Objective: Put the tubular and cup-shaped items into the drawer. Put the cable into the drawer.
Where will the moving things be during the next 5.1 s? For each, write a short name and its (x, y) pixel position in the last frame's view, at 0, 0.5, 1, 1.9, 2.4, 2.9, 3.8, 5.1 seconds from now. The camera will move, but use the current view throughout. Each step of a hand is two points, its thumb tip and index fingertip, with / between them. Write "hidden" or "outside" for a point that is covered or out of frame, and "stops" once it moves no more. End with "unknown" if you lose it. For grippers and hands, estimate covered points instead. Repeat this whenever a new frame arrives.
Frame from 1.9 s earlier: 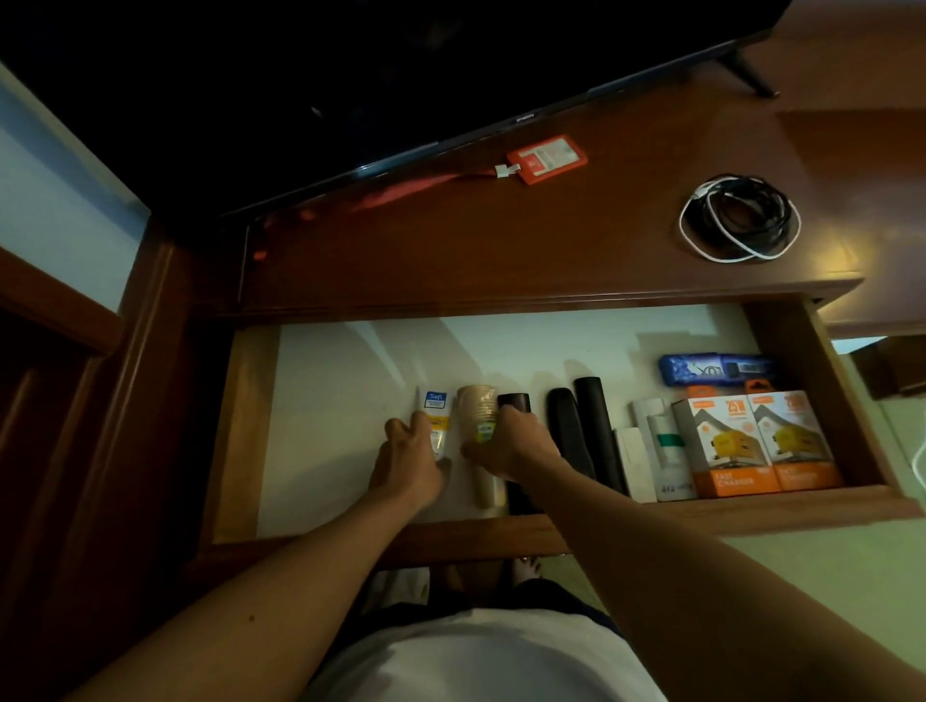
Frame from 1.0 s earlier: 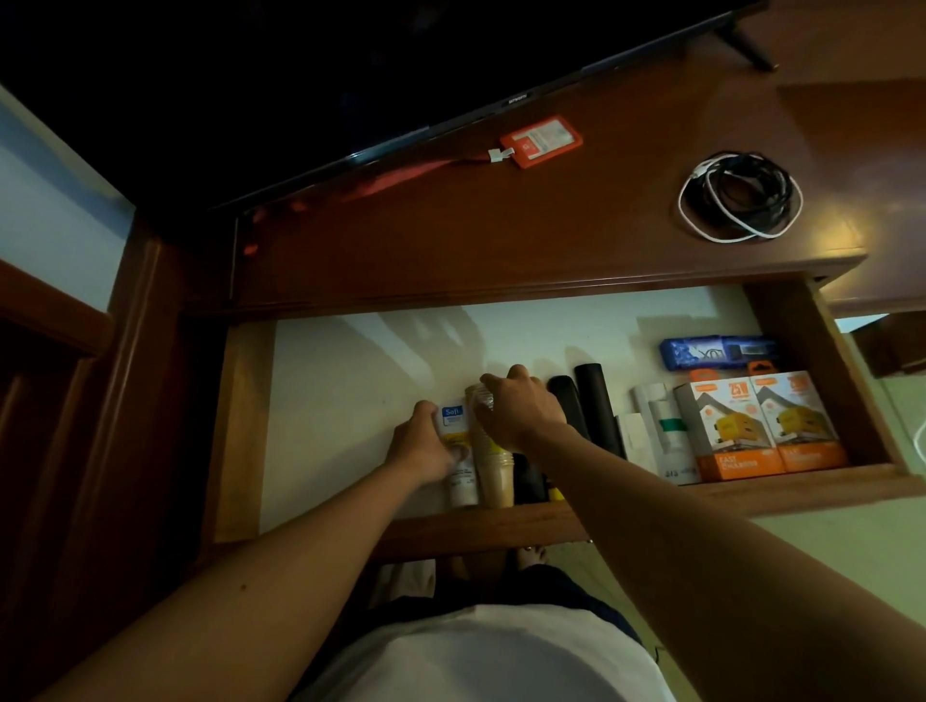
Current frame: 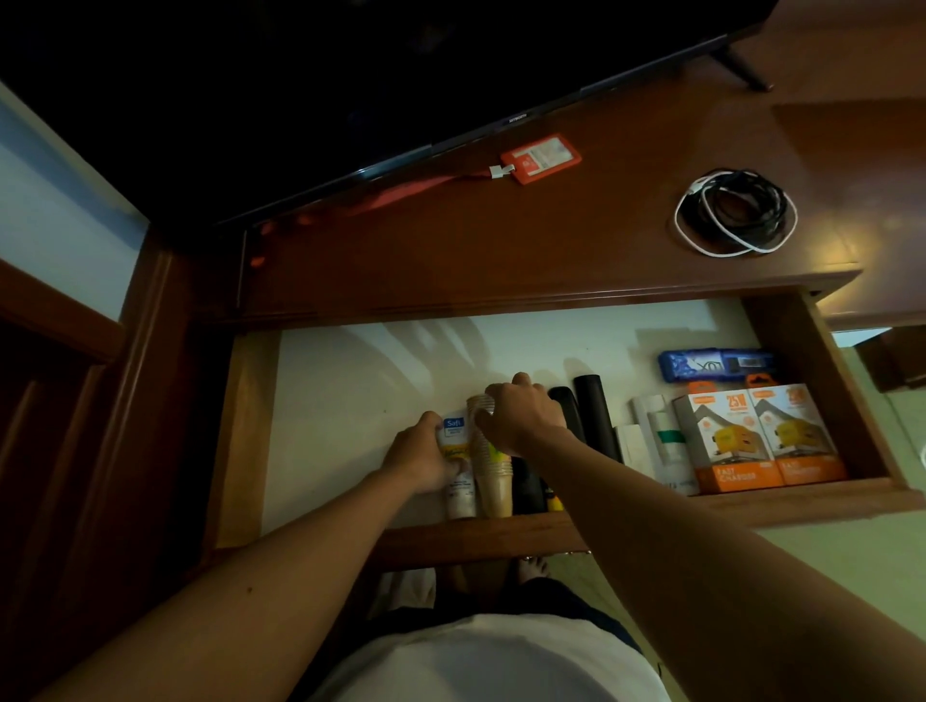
coiled black and white cables: (735, 213) (735, 213) (735, 213) (743, 209) (702, 213) (679, 233) (625, 351) (614, 338)
left hand: (467, 465)/(446, 428) (457, 451)/(447, 428) (488, 333)/(495, 304) (597, 248)/(565, 209) (593, 250)/(563, 210) (578, 262)/(554, 222) (551, 280)/(529, 241) (549, 279)/(529, 239)
right hand: (476, 410)/(491, 392) (477, 409)/(490, 386) (531, 342)/(542, 335) (777, 204)/(812, 212) (742, 206)/(759, 211) (737, 228)/(734, 224) (670, 362)/(669, 367) (638, 342)/(650, 355)

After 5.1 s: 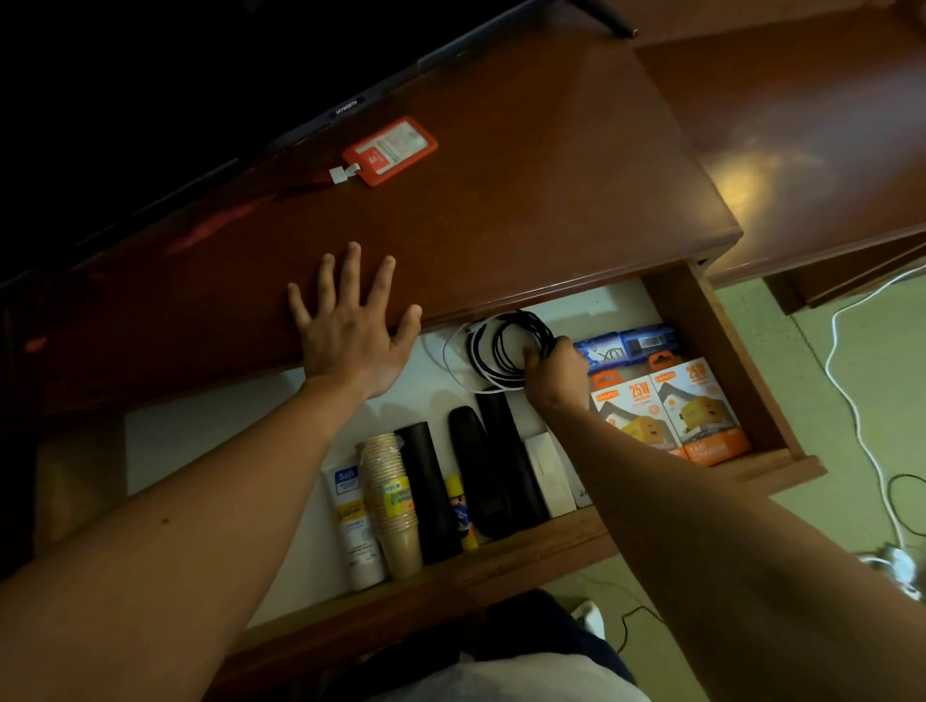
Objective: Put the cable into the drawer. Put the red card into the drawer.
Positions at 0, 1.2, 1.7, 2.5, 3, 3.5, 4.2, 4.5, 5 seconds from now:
red card holder with lanyard: (389, 151) (389, 151) (389, 151) (389, 151) (389, 146) (393, 208) (380, 274) (383, 287) (404, 231)
left hand: (412, 302)/(384, 255) (410, 302)/(382, 255) (411, 304)/(383, 257) (358, 279)/(324, 228) (335, 277)/(301, 234) (336, 278)/(302, 235) (318, 317)/(294, 251) (296, 272)/(313, 279) (396, 287)/(384, 321)
right hand: (533, 344)/(550, 352) (478, 368)/(545, 325) (481, 367)/(544, 325) (414, 286)/(415, 271) (373, 205)/(369, 155) (384, 232)/(384, 180) (390, 286)/(390, 270) (387, 294)/(389, 292) (418, 227)/(386, 184)

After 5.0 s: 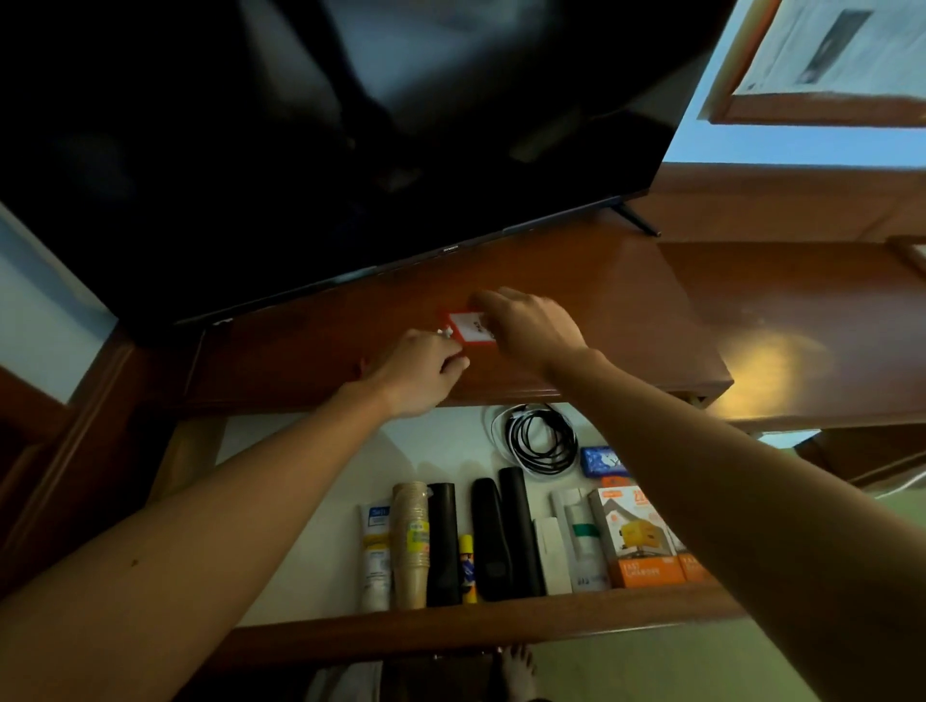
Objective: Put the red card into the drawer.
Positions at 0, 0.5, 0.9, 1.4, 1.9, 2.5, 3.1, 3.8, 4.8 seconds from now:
red card holder with lanyard: (475, 327) (467, 360) (490, 321) (463, 381) (486, 325) (470, 407) (459, 390) (471, 398) (465, 446)
left hand: (465, 356)/(452, 376) (448, 340)/(456, 342) (463, 356)/(458, 380) (451, 335)/(447, 342) (464, 353)/(471, 371) (456, 356)/(463, 351) (454, 386)/(451, 386) (466, 403)/(464, 384) (406, 389)/(390, 350)
right hand: (486, 323)/(472, 295) (486, 351)/(482, 343) (507, 311)/(517, 300) (477, 365)/(472, 357) (498, 313)/(513, 301) (484, 389)/(481, 379) (479, 390)/(486, 382) (489, 364)/(461, 413) (462, 425)/(460, 421)

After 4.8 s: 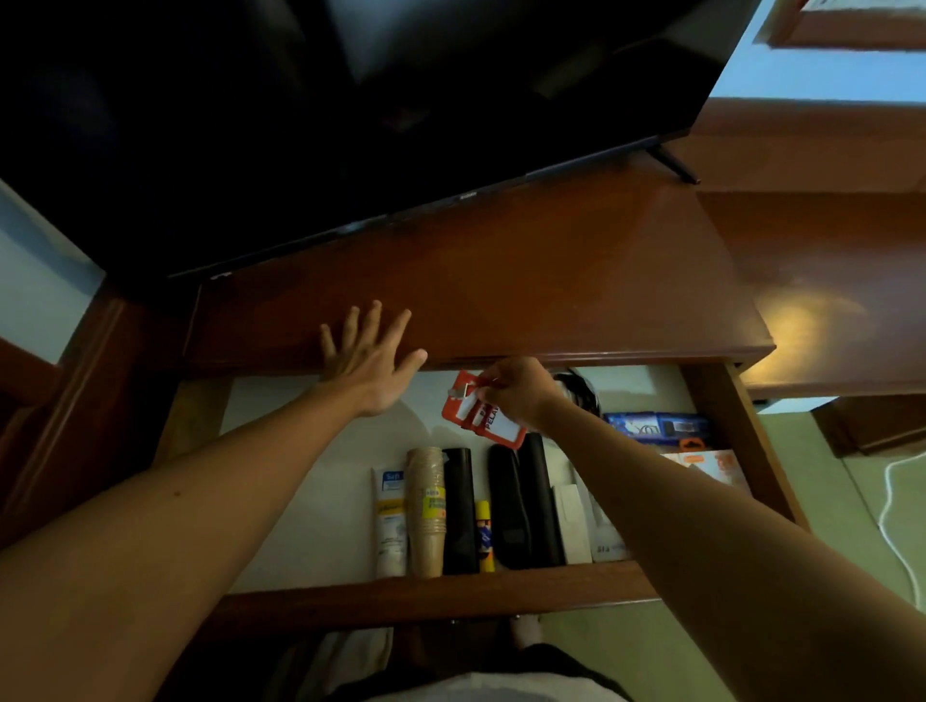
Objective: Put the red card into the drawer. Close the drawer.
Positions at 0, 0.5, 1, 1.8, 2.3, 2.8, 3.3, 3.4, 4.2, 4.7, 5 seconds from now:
red card holder with lanyard: (485, 410) (472, 417) (460, 419) (462, 422) (471, 428) stops
wooden drawer with white bottom: (466, 485) (466, 485) (466, 485) (466, 485) (466, 485) (466, 485) (466, 485) (461, 484) (460, 481) (456, 449) (455, 422)
left hand: (422, 349)/(403, 306) (409, 345)/(391, 307) (411, 345)/(391, 308) (412, 348)/(391, 310) (416, 357)/(393, 320) (426, 508)/(425, 460) (436, 628)/(420, 543) (435, 628)/(413, 537) (435, 608)/(392, 524) (427, 552)/(388, 472) (429, 495)/(392, 416)
right hand: (482, 388)/(480, 384) (470, 400)/(465, 398) (455, 407)/(454, 399) (458, 410)/(463, 399) (483, 420)/(486, 394) (520, 482)/(534, 433) (546, 633)/(558, 536) (547, 628)/(566, 530) (547, 603)/(568, 517) (534, 547)/(554, 471) (526, 489)/(552, 418)

